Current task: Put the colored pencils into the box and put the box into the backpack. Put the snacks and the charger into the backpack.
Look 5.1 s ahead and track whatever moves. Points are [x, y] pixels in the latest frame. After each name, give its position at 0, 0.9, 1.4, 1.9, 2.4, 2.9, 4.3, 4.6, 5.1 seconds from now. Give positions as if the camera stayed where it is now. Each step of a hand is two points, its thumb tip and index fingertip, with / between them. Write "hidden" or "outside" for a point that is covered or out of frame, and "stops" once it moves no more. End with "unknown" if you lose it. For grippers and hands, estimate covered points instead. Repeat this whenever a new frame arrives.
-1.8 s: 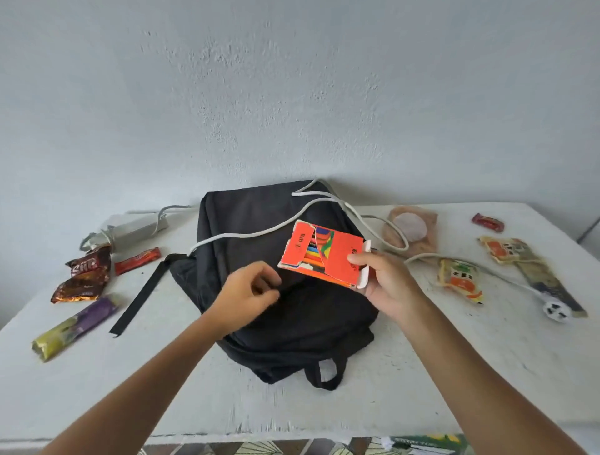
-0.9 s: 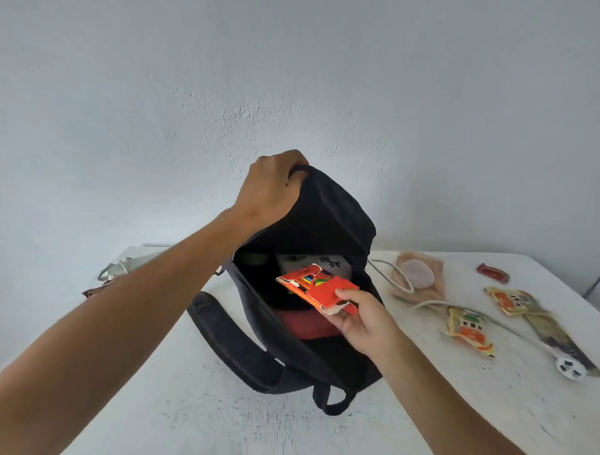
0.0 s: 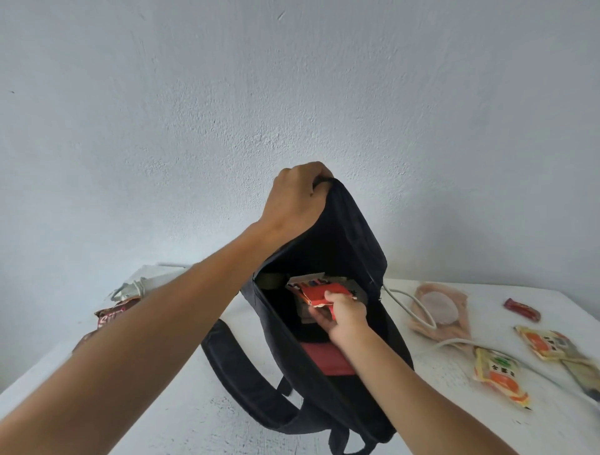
orange colored pencil box: [319, 292] [326, 291] [335, 289] [348, 306] hidden hidden hidden hidden hidden
black backpack: [319, 324] [314, 341] [310, 357] [306, 363] [306, 353] stops
left hand: [321, 180]/[332, 180] [321, 202]/[332, 204] [318, 223]/[329, 225] [321, 263]/[330, 261] [372, 337]/[371, 326] [401, 382]/[388, 355] [267, 401]/[265, 367] [278, 391]/[265, 375] [291, 368]/[286, 343]
right hand: [320, 296]/[328, 294] [321, 330]/[316, 296] [329, 318]/[318, 284] [320, 315]/[306, 309] [393, 320]/[382, 316] [445, 361]/[433, 341] [273, 353]/[264, 334] [283, 370]/[277, 361] [323, 337]/[312, 334]

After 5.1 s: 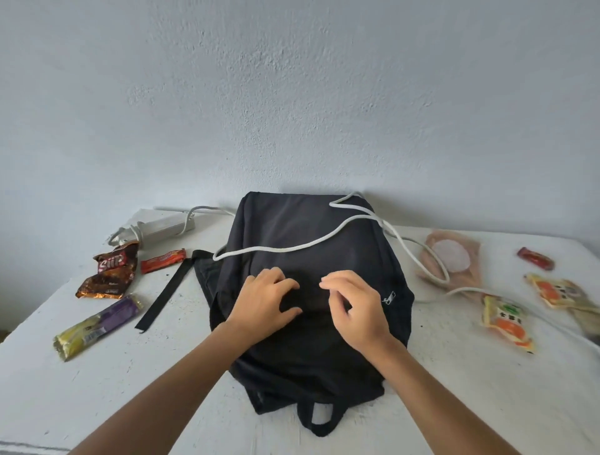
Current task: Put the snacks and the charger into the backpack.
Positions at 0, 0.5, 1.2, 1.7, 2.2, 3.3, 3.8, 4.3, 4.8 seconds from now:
black backpack: [309, 300] [318, 300] [323, 307] [323, 303] [325, 289] [380, 283] [380, 283] [352, 301] [330, 280]
yellow-orange snack packet: [508, 323] [501, 308] [383, 257] [323, 245] hidden hidden hidden hidden hidden
long olive-brown snack packet: [588, 322] [588, 322] [588, 322] [588, 322] [588, 322] outside [501, 234] [330, 252] hidden
left hand: [299, 312]/[294, 288] [337, 314]/[330, 282] [317, 253]/[322, 255] [337, 183]/[341, 185] [332, 206]/[340, 206] [445, 292]/[447, 283] [343, 285]/[354, 262] [351, 218]/[353, 210] [352, 220]/[356, 217]
right hand: [335, 284]/[323, 281] [479, 321]/[498, 307] [408, 255]/[410, 246] [319, 271]/[320, 229] [316, 252]/[315, 250] outside [487, 244]/[496, 233] [326, 254]/[326, 234] [311, 242]/[315, 232]

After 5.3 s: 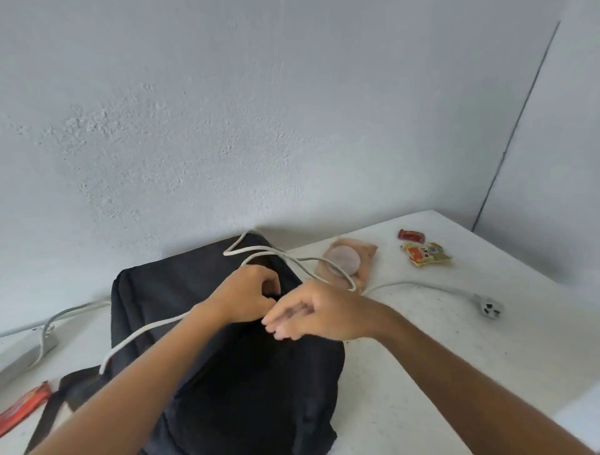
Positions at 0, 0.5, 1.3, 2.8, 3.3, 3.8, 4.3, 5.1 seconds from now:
black backpack: [230, 347] [253, 349] [261, 359] [206, 398] [194, 388] [184, 376] [225, 346] [260, 347]
peach snack bag with round white label: [345, 263] [351, 262] [345, 182] [224, 318] [214, 321] [216, 329] [217, 337] [217, 337]
yellow-orange snack packet: [426, 253] [426, 253] [426, 253] [426, 253] [426, 253] [426, 253] [426, 253] [392, 258]
left hand: [274, 301]/[276, 301] [278, 304]/[288, 302] [272, 312]/[283, 301] [217, 261]/[215, 260] [217, 253]/[218, 253] [221, 271]/[217, 271] [245, 283]/[246, 283] [264, 293]/[270, 286]
right hand: [276, 330]/[261, 325] [354, 263]/[380, 249] [353, 195]/[382, 171] [234, 297]/[225, 269] [200, 280]/[200, 269] [190, 330]/[188, 314] [255, 311]/[237, 309] [403, 260]/[397, 258]

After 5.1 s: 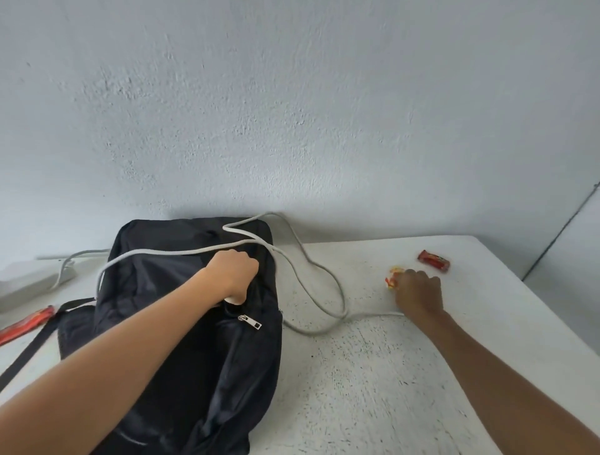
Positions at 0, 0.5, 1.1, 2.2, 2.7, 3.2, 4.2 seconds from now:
black backpack: [187, 338] [186, 347] [152, 356] [184, 319] [191, 327] [181, 343] [137, 349]
yellow-orange snack packet: [397, 278] [253, 274] [150, 301] hidden hidden hidden hidden
small dark red candy: [433, 261] [433, 261] [433, 261] [433, 261] [386, 263] [205, 266] hidden
left hand: [236, 282]/[244, 277] [212, 281]/[206, 273] [158, 234]/[153, 235] [229, 280]/[237, 279] [230, 284]/[238, 284] [195, 320]/[204, 285] [111, 261]/[103, 258]
right hand: [405, 284]/[401, 280] [273, 268]/[264, 258] [169, 290]/[172, 294] [393, 261]/[382, 256] [396, 265]/[389, 259] [218, 274]/[200, 252] [128, 293]/[133, 291]

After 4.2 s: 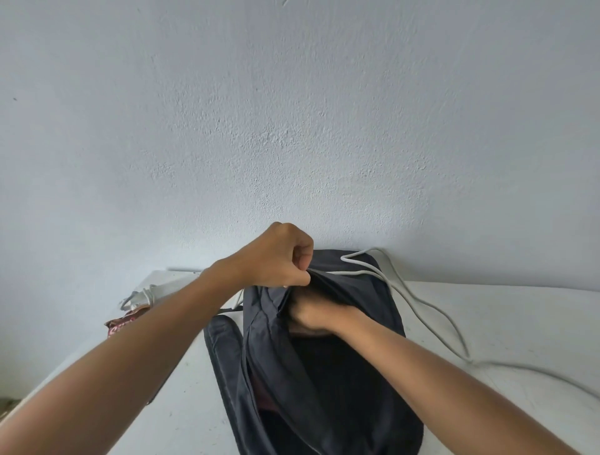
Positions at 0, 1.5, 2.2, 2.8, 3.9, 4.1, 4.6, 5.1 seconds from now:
black backpack: [323, 356] [322, 347] [327, 363] [336, 356] [331, 365] [330, 373] [336, 371] [334, 364]
shiny brown snack packet: [127, 321] [131, 320] [333, 312] hidden [354, 321] stops
purple and yellow snack bar: [108, 398] [108, 398] [108, 398] [108, 398] [173, 347] [287, 285] [328, 284] hidden
left hand: [298, 277]/[299, 273] [128, 332]/[121, 323] [321, 335]/[315, 320] [351, 295]/[346, 280] [168, 326]/[179, 320] [280, 292]/[283, 293] [324, 295]/[325, 294] [340, 318]/[323, 295]
right hand: [284, 307]/[286, 306] [297, 317]/[277, 303] [306, 269]/[302, 266] [318, 264]/[307, 262] [300, 289]/[298, 289] [301, 283]/[301, 283] [320, 268]/[307, 270] [311, 273]/[302, 273]

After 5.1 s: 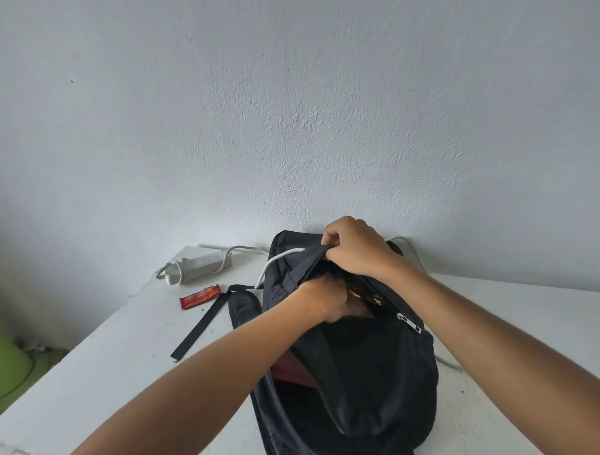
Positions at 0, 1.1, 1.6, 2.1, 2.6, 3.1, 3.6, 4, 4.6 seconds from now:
black backpack: [349, 342] [356, 343] [341, 346] [334, 343] [334, 345] [330, 342] [329, 344] [333, 337] [362, 315]
red-orange snack stick packet: [200, 297] [208, 296] [255, 279] [346, 291] hidden hidden hidden hidden hidden
left hand: [358, 301]/[342, 277] [199, 302]/[200, 305] [243, 264]/[253, 259] [331, 311]/[334, 310] [337, 319]/[328, 295] [334, 317]/[322, 300] [364, 314]/[353, 306] [365, 368]/[374, 363] [171, 289]/[172, 275]
right hand: [331, 254]/[322, 253] [343, 291]/[342, 274] [343, 267]/[348, 266] [349, 264]/[349, 266] [356, 269]/[354, 270] [353, 279]/[350, 279] [353, 284]/[351, 287] [346, 322]/[346, 321] [227, 279]/[222, 284]

